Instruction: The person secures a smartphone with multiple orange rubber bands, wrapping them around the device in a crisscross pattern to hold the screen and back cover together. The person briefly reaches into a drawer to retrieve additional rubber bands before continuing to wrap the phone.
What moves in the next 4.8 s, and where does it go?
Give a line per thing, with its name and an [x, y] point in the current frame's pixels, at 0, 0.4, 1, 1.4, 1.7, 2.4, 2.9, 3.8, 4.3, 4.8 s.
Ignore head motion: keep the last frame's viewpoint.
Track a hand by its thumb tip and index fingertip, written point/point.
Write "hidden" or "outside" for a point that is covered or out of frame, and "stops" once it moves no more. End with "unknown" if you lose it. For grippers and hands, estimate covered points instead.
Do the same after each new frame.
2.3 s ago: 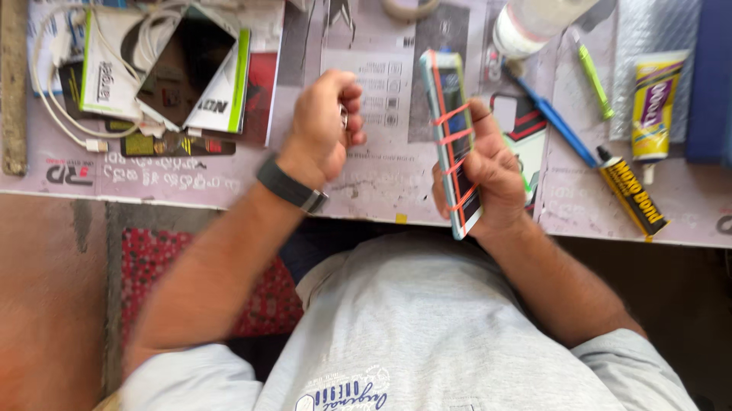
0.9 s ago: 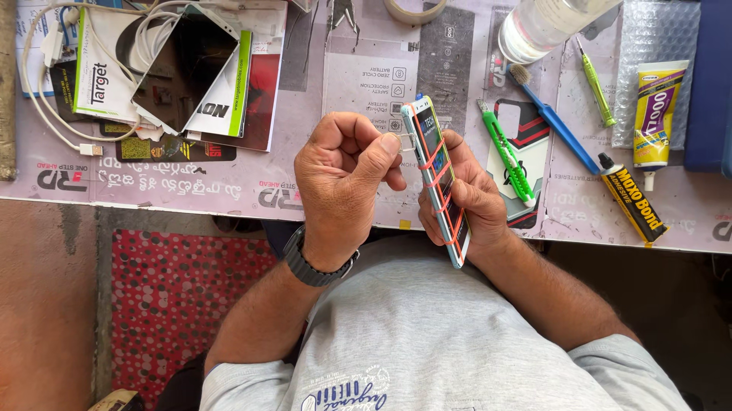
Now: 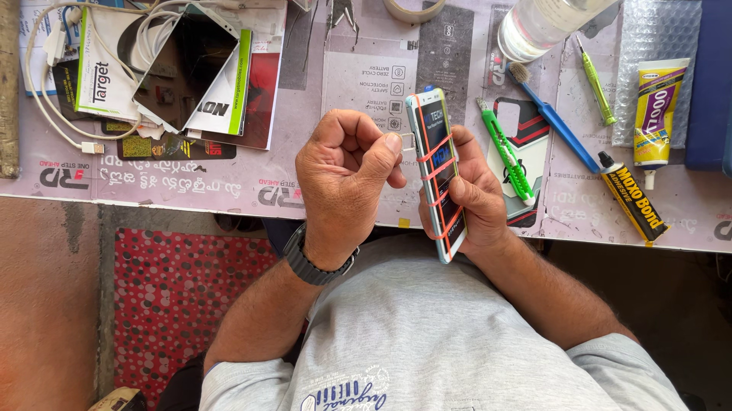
white smartphone with orange rubber bands: [437, 175] [438, 165] [438, 161] [441, 158] [436, 159] [439, 160] [448, 169] [445, 169] [433, 164] [429, 164]
small white SIM tray: [406, 142] [394, 139] [390, 136] [387, 136] [384, 137] [369, 138] [384, 145] [407, 144] [391, 143] [385, 143]
left hand: [393, 138]/[381, 138] [387, 135]/[373, 137] [385, 134]/[374, 135] [356, 128]/[370, 126] [384, 138]/[385, 124] [352, 130]/[364, 133] [376, 152]/[374, 136] [399, 151]/[398, 141] [383, 150]/[384, 140] [381, 148]/[381, 138]
right hand: [460, 180]/[446, 131] [446, 184]/[472, 128] [442, 181]/[474, 131] [446, 177]/[477, 126] [444, 178]/[473, 127] [446, 179]/[474, 126] [467, 177]/[465, 123] [464, 176]/[460, 122] [445, 181]/[468, 124] [442, 181]/[464, 125]

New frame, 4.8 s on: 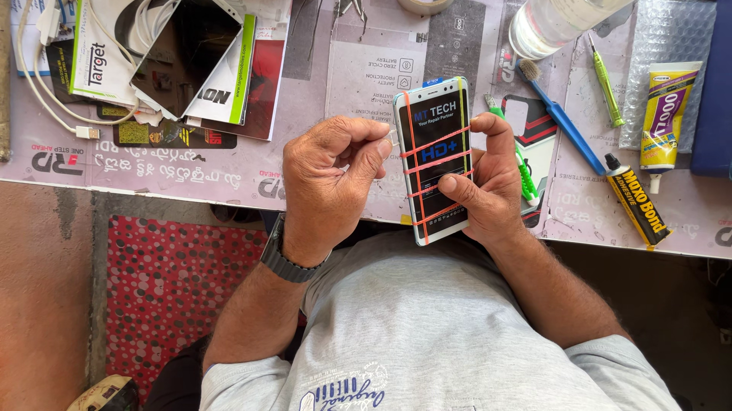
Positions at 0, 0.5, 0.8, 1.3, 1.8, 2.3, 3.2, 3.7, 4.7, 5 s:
white smartphone with orange rubber bands: [433, 160] [429, 158] [440, 162] [450, 166] [447, 166] [441, 160] [443, 152] [439, 163] [429, 163] [433, 166]
small white SIM tray: [391, 137] [385, 133] [383, 128] [414, 133] [414, 133] [403, 129] [400, 120] [404, 134] hidden hidden
left hand: [386, 141]/[387, 132] [378, 153]/[390, 138] [379, 141]/[379, 127] [403, 133]/[402, 123] [406, 133]/[404, 127] [398, 130]/[399, 126] [396, 124]/[396, 116] [409, 143]/[407, 123] [392, 135]/[386, 150] [395, 138]/[394, 114]
right hand: [447, 178]/[471, 121] [446, 176]/[465, 116] [459, 175]/[466, 112] [478, 175]/[458, 106] [467, 177]/[461, 104] [450, 180]/[479, 104] [444, 173]/[489, 100] [460, 174]/[461, 98] [442, 181]/[465, 99] [450, 179]/[454, 101]

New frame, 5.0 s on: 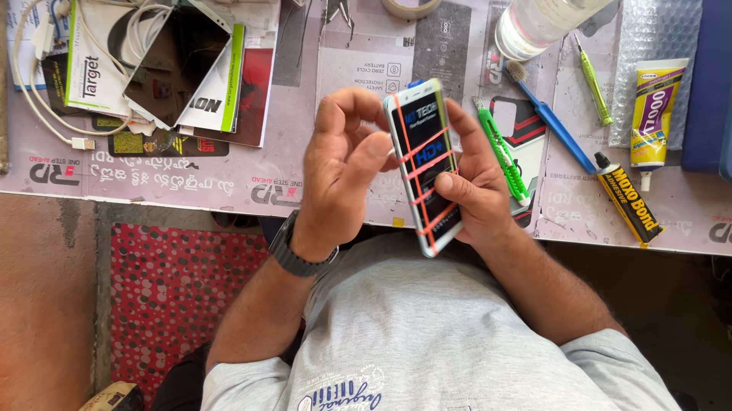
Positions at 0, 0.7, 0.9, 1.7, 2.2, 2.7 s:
white smartphone with orange rubber bands: [424, 167] [429, 171] [433, 173] [439, 178] [433, 176] [426, 175]
left hand: [382, 140]/[382, 116] [398, 152]/[403, 91] [397, 156]/[401, 91] [407, 155]/[393, 84] [401, 156]/[381, 78] [391, 158]/[382, 85]
right hand: [440, 178]/[443, 101] [450, 174]/[432, 106] [458, 177]/[429, 105] [464, 176]/[425, 112] [457, 177]/[423, 109] [445, 180]/[429, 107]

